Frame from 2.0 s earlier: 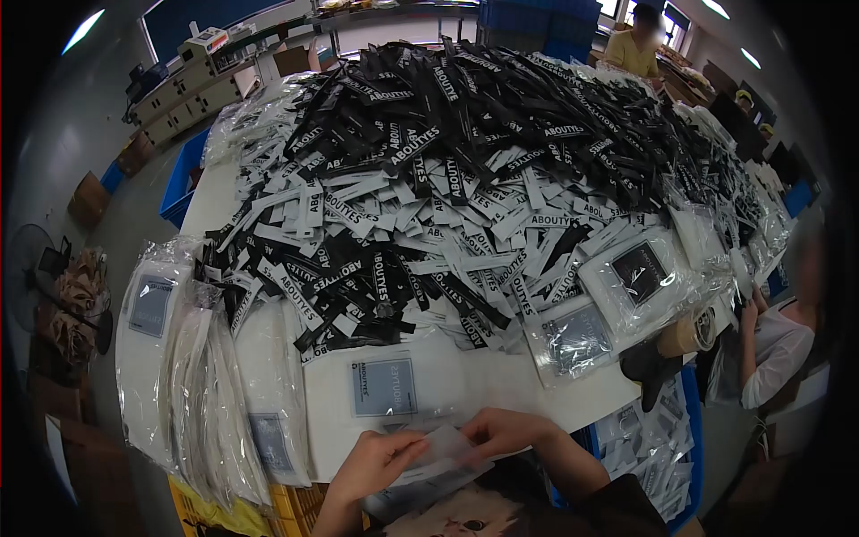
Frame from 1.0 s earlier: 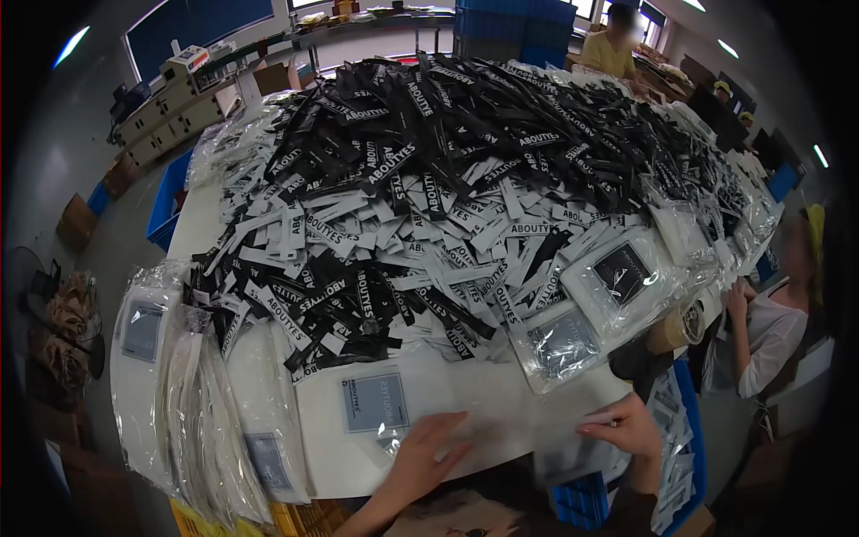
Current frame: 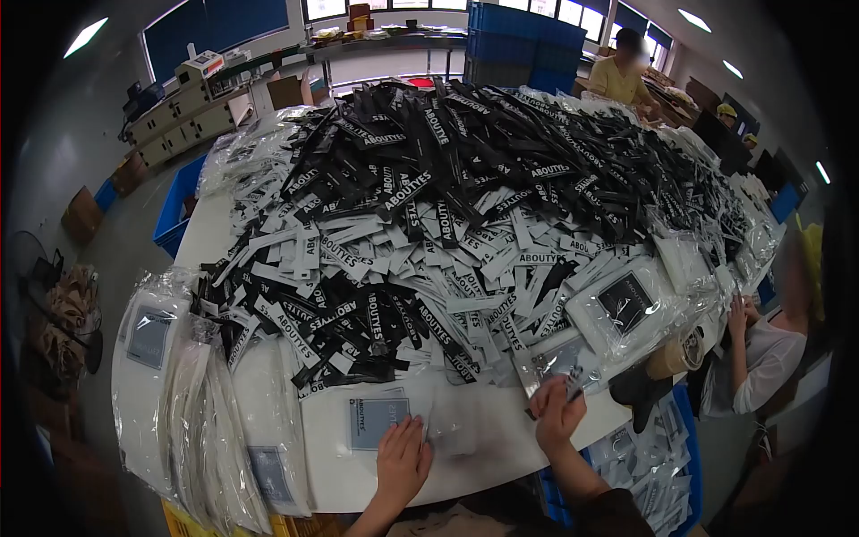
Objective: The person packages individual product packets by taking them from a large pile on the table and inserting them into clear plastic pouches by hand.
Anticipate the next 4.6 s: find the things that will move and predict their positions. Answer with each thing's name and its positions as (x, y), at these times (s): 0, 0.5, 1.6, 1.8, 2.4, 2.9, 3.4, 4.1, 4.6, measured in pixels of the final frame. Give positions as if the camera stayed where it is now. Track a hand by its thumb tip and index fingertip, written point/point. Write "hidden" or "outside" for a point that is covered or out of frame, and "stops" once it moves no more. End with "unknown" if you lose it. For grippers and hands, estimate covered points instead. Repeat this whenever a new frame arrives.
clear plastic pouch with blue label: (400, 420) (401, 421) (392, 443) (373, 454) (403, 467) (411, 472) (413, 481) (424, 473) (435, 460)
black and white ABOUTYES packets: (558, 391) (576, 446) (445, 457) (428, 483) (491, 439) (479, 434) (457, 445) (422, 486) (440, 466)
left hand: (427, 447)/(422, 427) (419, 442)/(416, 422) (415, 466)/(413, 456) (422, 477)/(417, 462) (456, 484)/(441, 443) (460, 491)/(430, 438) (397, 464)/(399, 463) (412, 465)/(414, 456) (456, 467)/(458, 459)
right hand: (554, 389)/(548, 385) (563, 431)/(559, 437) (426, 474)/(420, 450) (436, 472)/(415, 443) (454, 459)/(453, 448) (466, 431)/(453, 422) (479, 429)/(473, 406) (451, 457)/(445, 459) (484, 458)/(482, 453)

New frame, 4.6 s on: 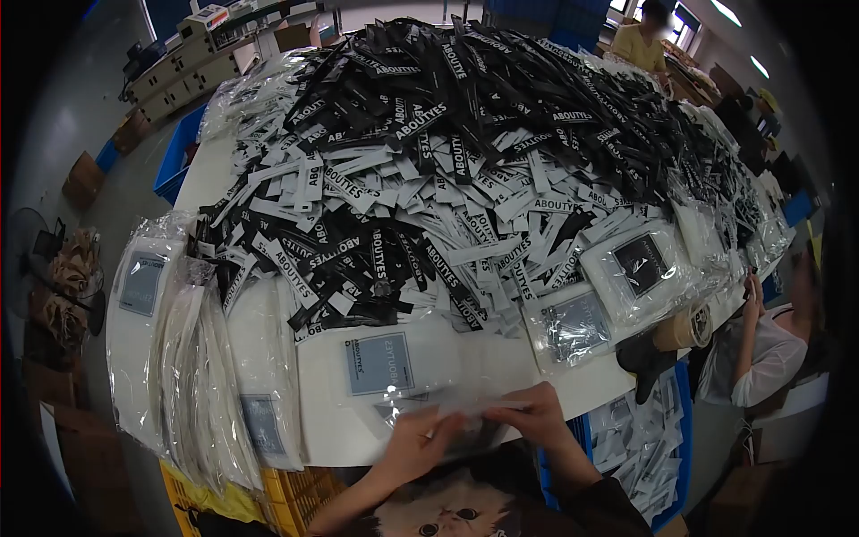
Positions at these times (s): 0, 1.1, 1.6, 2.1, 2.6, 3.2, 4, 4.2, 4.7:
clear plastic pouch with blue label: (399, 361) (399, 367) (389, 366) (387, 365) (415, 391) (384, 414) (390, 398) (386, 408) (395, 399)
black and white ABOUTYES packets: hidden (434, 257) (536, 337) (576, 411) (488, 392) (439, 432) (429, 416) (418, 426) (454, 419)
left hand: (457, 422)/(460, 414) (440, 404)/(424, 377) (413, 398)/(410, 373) (399, 396)/(400, 376) (444, 439)/(454, 405) (418, 422)/(418, 407) (414, 421)/(412, 405) (419, 428)/(416, 411) (411, 425)/(395, 407)
right hand: (488, 415)/(486, 408) (428, 259)/(440, 249) (545, 306)/(537, 308) (560, 386)/(553, 398) (460, 404)/(467, 406) (443, 431)/(422, 394) (429, 429)/(425, 393) (431, 433)/(416, 391) (444, 419)/(433, 388)

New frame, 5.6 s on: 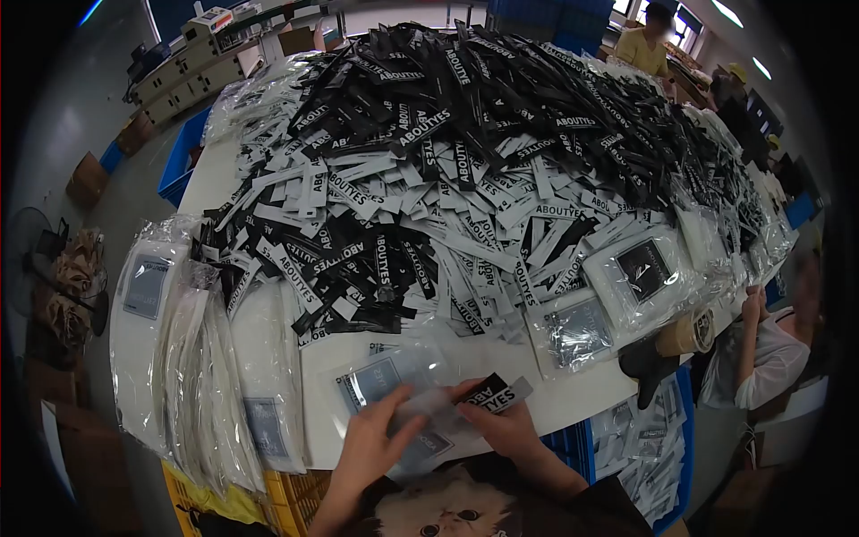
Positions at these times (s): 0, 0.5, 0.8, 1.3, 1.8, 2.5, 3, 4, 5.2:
clear plastic pouch with blue label: (429, 432) (431, 456) (417, 433) (472, 431) hidden hidden hidden hidden hidden
clear plastic pouch with blue label: (392, 376) (392, 376) (392, 376) (392, 376) (402, 389) (393, 389) (391, 381) (390, 415) (370, 419)
black and white ABOUTYES packets: (491, 396) (431, 460) (412, 450) (472, 440) hidden hidden hidden hidden hidden
black and white ABOUTYES packets: hidden hidden hidden hidden hidden (417, 248) (565, 406) (423, 446) (428, 439)
left hand: (425, 425)/(406, 393) (430, 442)/(426, 435) (410, 428)/(401, 428) (457, 433)/(452, 418) (452, 415)/(442, 384) (437, 415)/(432, 387) (426, 402)/(434, 379) (416, 442)/(412, 430) (425, 445)/(421, 439)
right hand: (458, 413)/(453, 386) (456, 445)/(452, 448) (458, 408)/(444, 410) (491, 424)/(484, 419) (539, 327)/(546, 298) (414, 255)/(420, 246) (571, 382)/(568, 388) (426, 456)/(416, 436) (428, 444)/(411, 410)

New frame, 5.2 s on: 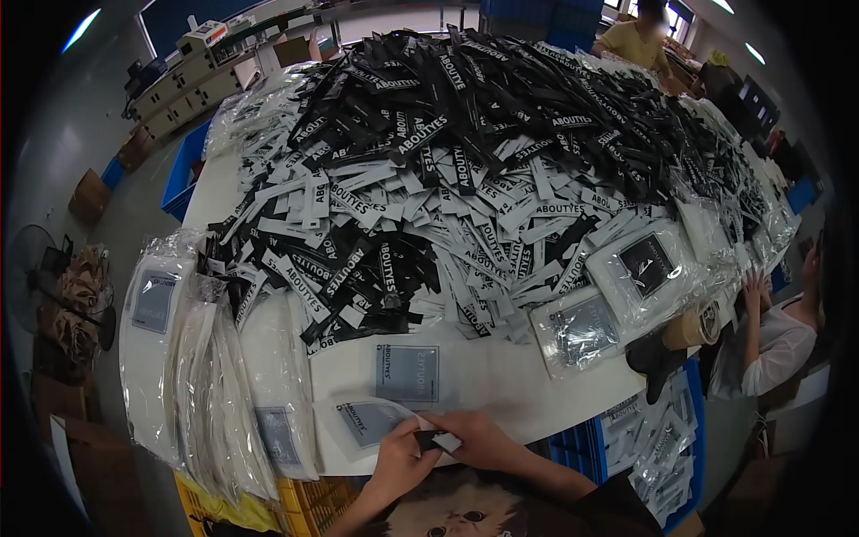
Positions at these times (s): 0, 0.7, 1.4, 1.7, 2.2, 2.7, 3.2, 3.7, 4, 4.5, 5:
clear plastic pouch with blue label: (380, 424) (385, 436) (412, 444) (421, 446) (432, 464) (449, 436) hidden hidden hidden hidden hidden
black and white ABOUTYES packets: (438, 442) (457, 430) (462, 408) (457, 405) (433, 470) (446, 448) hidden hidden hidden hidden hidden
black and white ABOUTYES packets: hidden hidden hidden hidden hidden hidden hidden hidden (383, 283) (580, 383) (569, 406)
left hand: (436, 447)/(431, 442) (409, 453)/(412, 458) (461, 454)/(427, 401) (408, 430)/(407, 422) (430, 449)/(429, 444) (429, 429)/(425, 424) (475, 414)/(473, 385) (459, 402)/(458, 386) (460, 404)/(460, 389) (456, 410)/(458, 386) (433, 409)/(433, 386)
right hand: (439, 447)/(420, 414) (437, 441)/(435, 423) (449, 415)/(436, 409) (461, 405)/(456, 383) (448, 451)/(451, 451) (452, 432)/(454, 430) (584, 426)/(579, 400) (453, 262)/(454, 249) (396, 288)/(377, 280) (580, 368)/(586, 361) (558, 392)/(557, 401)

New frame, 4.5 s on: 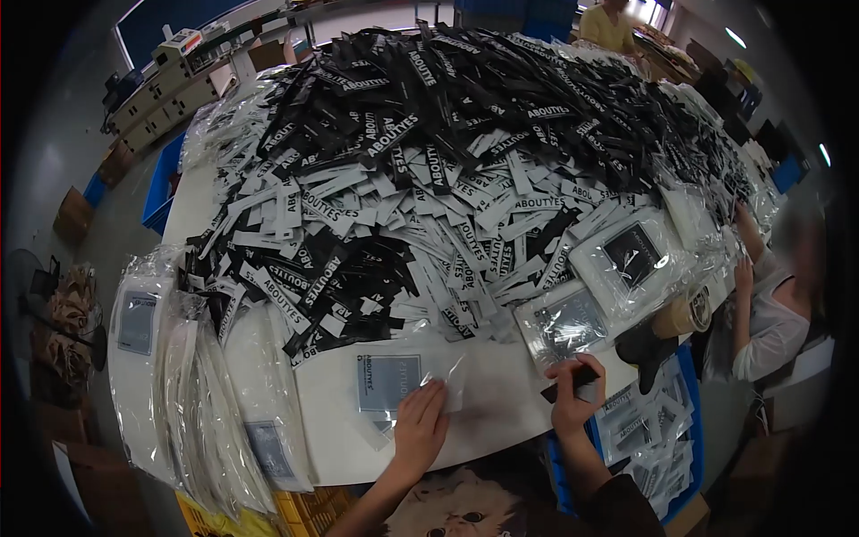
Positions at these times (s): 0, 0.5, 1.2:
clear plastic pouch with blue label: (407, 381) (400, 385) (399, 420)
black and white ABOUTYES packets: (569, 381) (560, 404) (441, 450)
left hand: (445, 414)/(445, 390) (420, 415)/(418, 393) (421, 444)/(422, 431)
right hand: (568, 366)/(573, 358) (547, 390)/(547, 399) (429, 458)/(425, 441)

